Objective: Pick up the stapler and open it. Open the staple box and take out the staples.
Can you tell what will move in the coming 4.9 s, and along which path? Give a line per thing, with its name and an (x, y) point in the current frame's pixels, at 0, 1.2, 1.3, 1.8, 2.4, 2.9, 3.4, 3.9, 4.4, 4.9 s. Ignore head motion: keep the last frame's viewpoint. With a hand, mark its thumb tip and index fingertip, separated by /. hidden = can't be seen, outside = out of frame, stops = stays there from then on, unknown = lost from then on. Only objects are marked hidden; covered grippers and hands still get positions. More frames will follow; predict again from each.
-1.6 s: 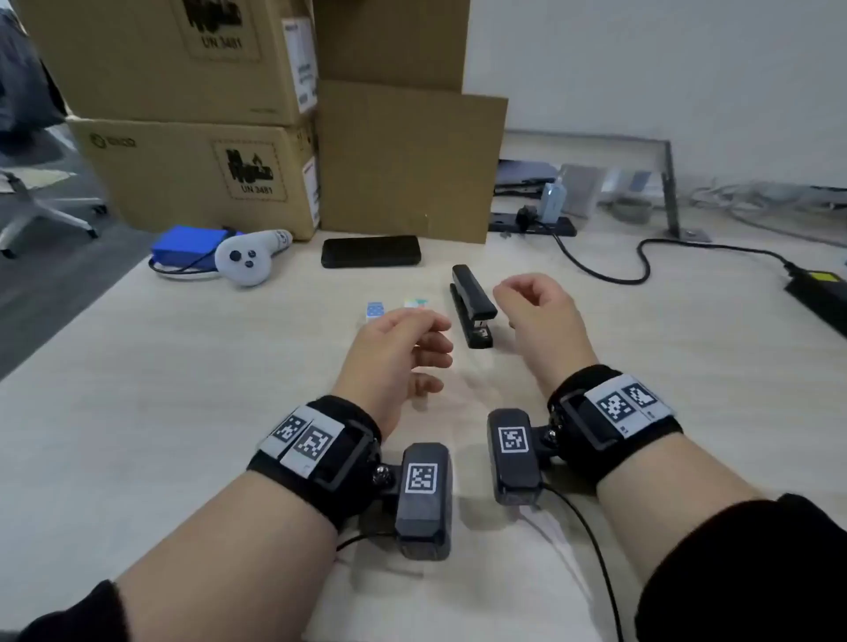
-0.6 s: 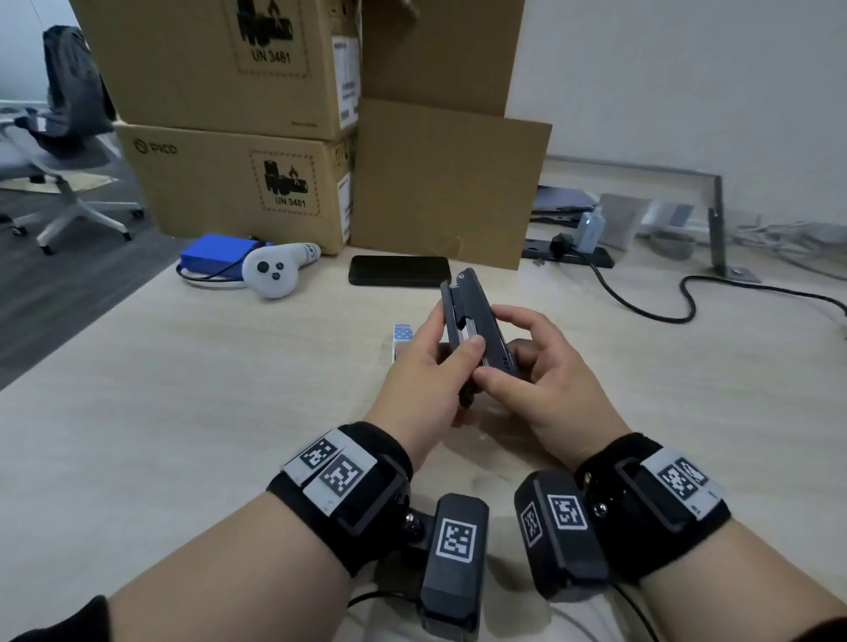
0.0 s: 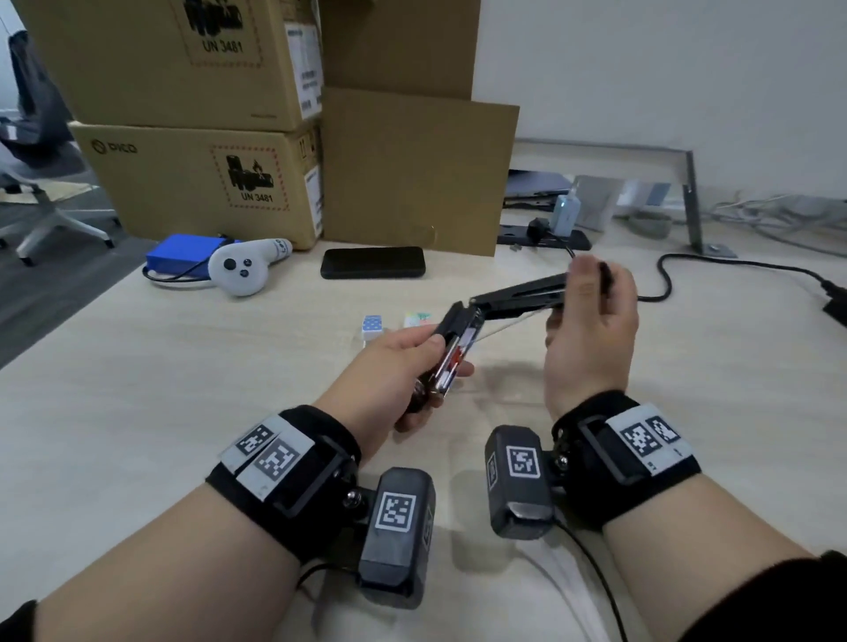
black stapler: (471, 322) (400, 305) (386, 302) (405, 320) (432, 343) (432, 332) (455, 352) (447, 356) (437, 357) (437, 357)
small blue and white stapler: (372, 328) (372, 328) (372, 328) (372, 328) (372, 328) (372, 328) (376, 333) (379, 338) (437, 332) (459, 309)
small staple box: (418, 320) hidden hidden (447, 357) (473, 346) (469, 336) stops
left hand: (438, 338)/(464, 336) (427, 333)/(434, 267) (417, 326)/(417, 263) (441, 342)/(439, 288) (467, 367)/(459, 309) (472, 393)/(471, 315) (392, 319)/(401, 293) (389, 333)/(396, 321) (445, 352)/(448, 325) (431, 330)/(424, 315)
right hand: (586, 251)/(569, 276) (490, 311)/(478, 293) (457, 330)/(433, 311) (440, 363)/(458, 361) (465, 359)/(462, 349) (432, 353)/(448, 335) (455, 370)/(450, 341) (438, 351)/(441, 337) (432, 344)/(423, 303) (501, 292)/(495, 275)

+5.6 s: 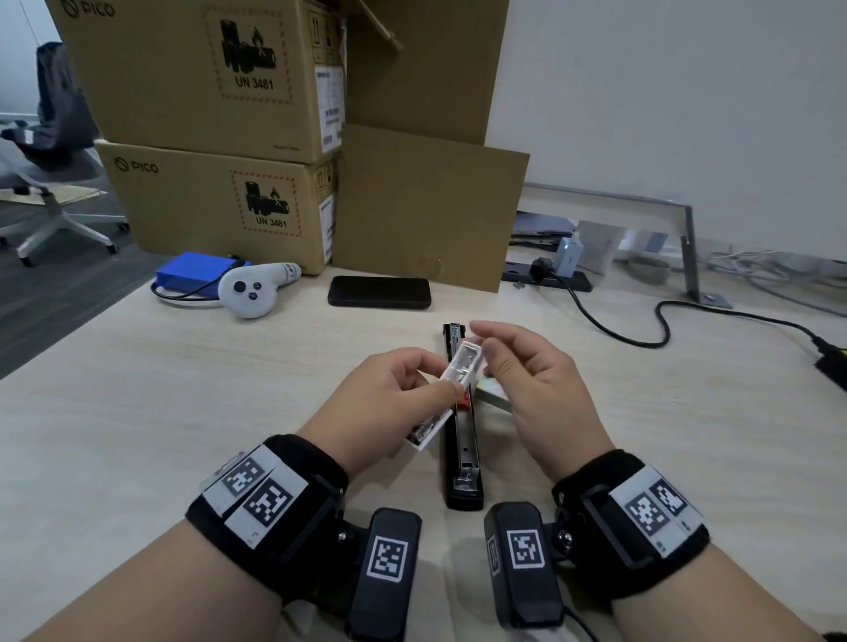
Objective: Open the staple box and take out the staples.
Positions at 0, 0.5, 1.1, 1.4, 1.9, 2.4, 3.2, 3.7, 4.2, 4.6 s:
small blue and white stapler: (446, 394) (414, 414) (408, 427) stops
small staple box: (492, 393) (499, 387) (449, 375) (439, 361) (428, 356) (433, 357) (445, 363) (430, 360) (433, 363) (438, 364)
left hand: (459, 379)/(458, 380) (416, 378)/(394, 405) (440, 354)/(423, 340) (428, 348)/(416, 356) (415, 341)/(412, 347) (417, 342)/(414, 349) (425, 346)/(422, 356) (413, 346)/(408, 353) (417, 347)/(412, 354) (420, 348)/(424, 353)
right hand: (484, 344)/(469, 333) (489, 395)/(485, 377) (451, 397)/(449, 350) (456, 384)/(463, 341) (470, 367)/(462, 352) (487, 354)/(475, 373) (477, 365)/(480, 378) (489, 391)/(502, 410) (507, 381)/(511, 392) (474, 367)/(468, 378)

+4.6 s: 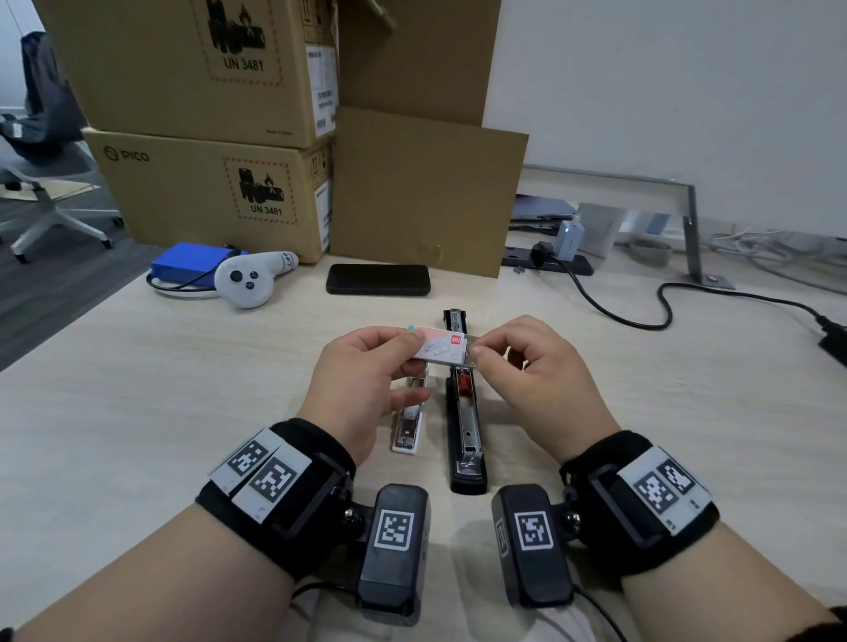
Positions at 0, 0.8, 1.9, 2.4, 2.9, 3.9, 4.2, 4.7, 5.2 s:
small staple box: (439, 345) (445, 343) (429, 332) (432, 338) (435, 342) (446, 346) (451, 349) (448, 349) (390, 344)
long staple strip: hidden hidden (495, 334) (489, 403) stops
left hand: (421, 333)/(424, 339) (424, 332)/(432, 338) (411, 324)/(417, 331) (413, 330)/(417, 335) (417, 330)/(423, 332) (426, 331)/(422, 335) (430, 333)/(423, 334) (427, 336)/(433, 317) (382, 337)/(373, 342)
right hand: (475, 351)/(469, 362) (477, 353)/(479, 361) (495, 345)/(500, 352) (494, 384)/(504, 395) (477, 358)/(478, 339) (479, 348)/(472, 338) (476, 350)/(474, 333) (476, 351)/(475, 346) (498, 373)/(492, 375)

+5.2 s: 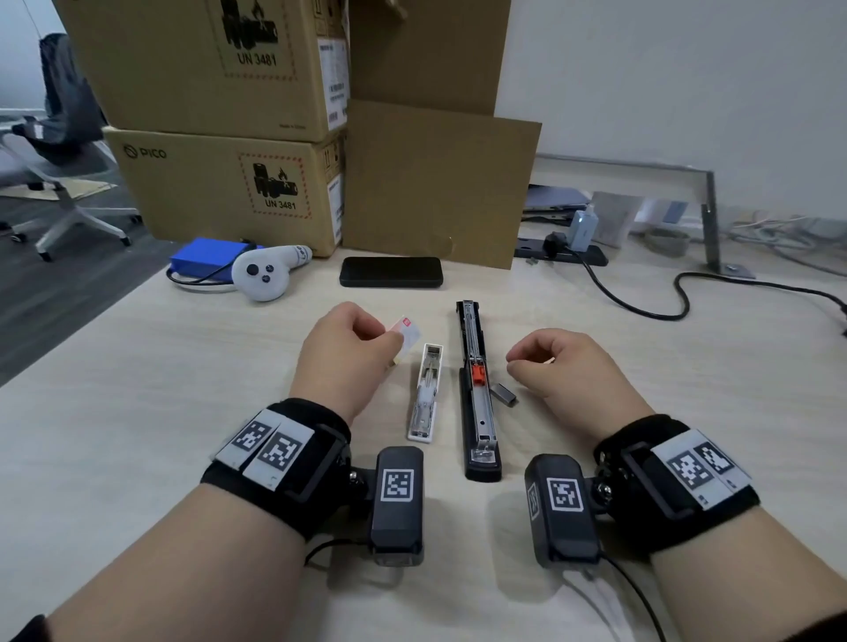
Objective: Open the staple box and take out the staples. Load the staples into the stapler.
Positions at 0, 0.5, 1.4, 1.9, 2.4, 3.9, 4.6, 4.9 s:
small staple box: (404, 335) (411, 360) hidden hidden hidden hidden hidden hidden
long staple strip: (504, 393) (498, 393) (481, 342) (481, 341) (477, 338) (478, 383) (486, 383) (481, 394)
left hand: (397, 328)/(387, 333) (408, 333)/(404, 333) (469, 351)/(474, 329) (475, 359)/(484, 319) (469, 349)/(480, 341) (436, 329)/(445, 325) stops
right hand: (512, 363)/(505, 365) (493, 390)/(495, 389) (487, 344)/(484, 329) (488, 339)/(482, 334) (492, 334)/(492, 340) (479, 367)/(478, 374) (488, 363)/(488, 373) (486, 378)/(483, 387)

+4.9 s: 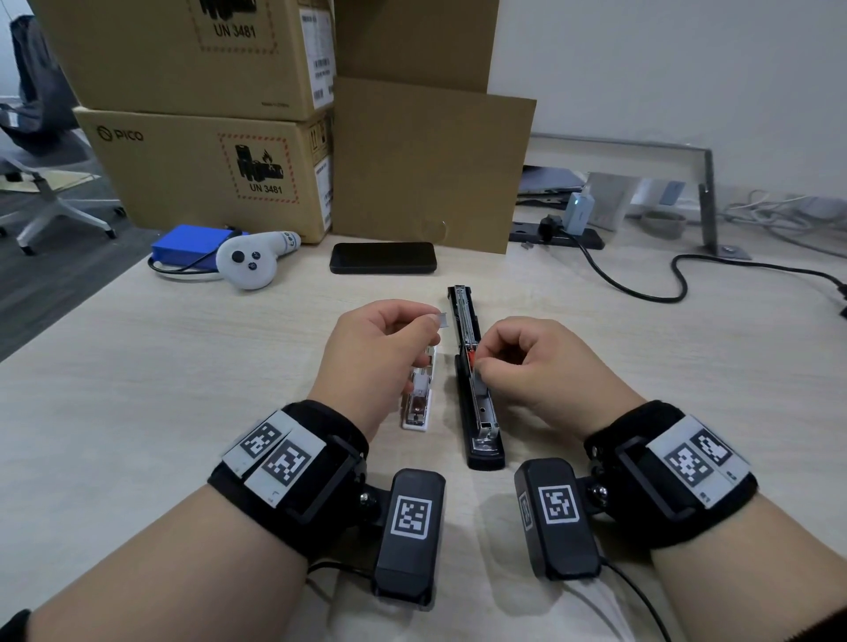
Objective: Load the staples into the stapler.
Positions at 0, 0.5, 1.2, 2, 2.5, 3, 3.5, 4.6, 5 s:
short staple strip: hidden hidden (515, 352) (515, 352) (515, 352) (515, 352) (515, 352) (483, 337) (469, 330)
thin staple strip piece: (441, 319) (432, 334) hidden hidden hidden hidden hidden hidden hidden
left hand: (431, 315)/(440, 313) (426, 323)/(424, 326) (427, 328)/(432, 319) (425, 362)/(436, 342) (425, 363)/(432, 348) (426, 366)/(433, 353) (423, 374)/(435, 358) (438, 325)/(450, 348) (455, 331)/(470, 321)
right hand: (482, 364)/(479, 373) (495, 331)/(489, 357) (544, 322)/(537, 341) (518, 324)/(520, 351) (515, 324)/(523, 356) (517, 325)/(519, 354) (516, 324)/(517, 353) (511, 351)/(511, 356) (467, 340)/(469, 328)

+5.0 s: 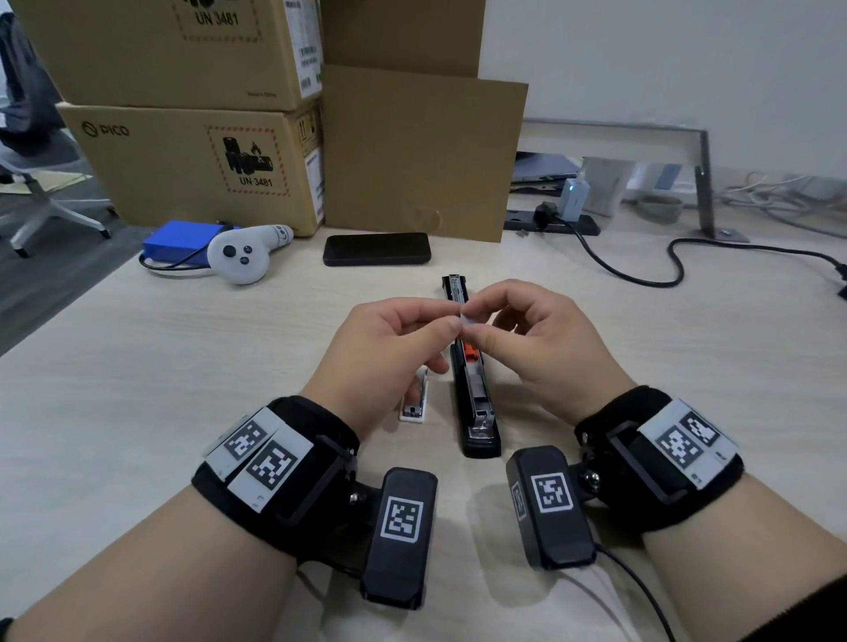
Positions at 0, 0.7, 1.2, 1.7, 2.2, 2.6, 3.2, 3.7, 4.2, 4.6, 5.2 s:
short staple strip: (463, 319) (468, 318) (465, 334) (464, 342) (464, 349) (463, 341) (462, 328) (460, 326) hidden hidden hidden
left hand: (449, 320)/(463, 309) (458, 323)/(468, 317) (446, 321)/(444, 316) (448, 322)/(446, 318) (450, 323)/(448, 319) (451, 323)/(450, 320) (458, 338)/(452, 323) (455, 342)/(451, 321) (452, 336)/(450, 317) (444, 338)/(443, 333) (445, 340)/(444, 336)
right hand: (461, 329)/(462, 316) (462, 327)/(470, 320) (471, 332)/(471, 331) (473, 340)/(461, 339) (472, 348)/(459, 347) (465, 343)/(469, 360) (470, 320)/(464, 316) (466, 329)/(460, 327) (466, 329)/(464, 327) (476, 332)/(476, 344) (471, 349)/(467, 358)

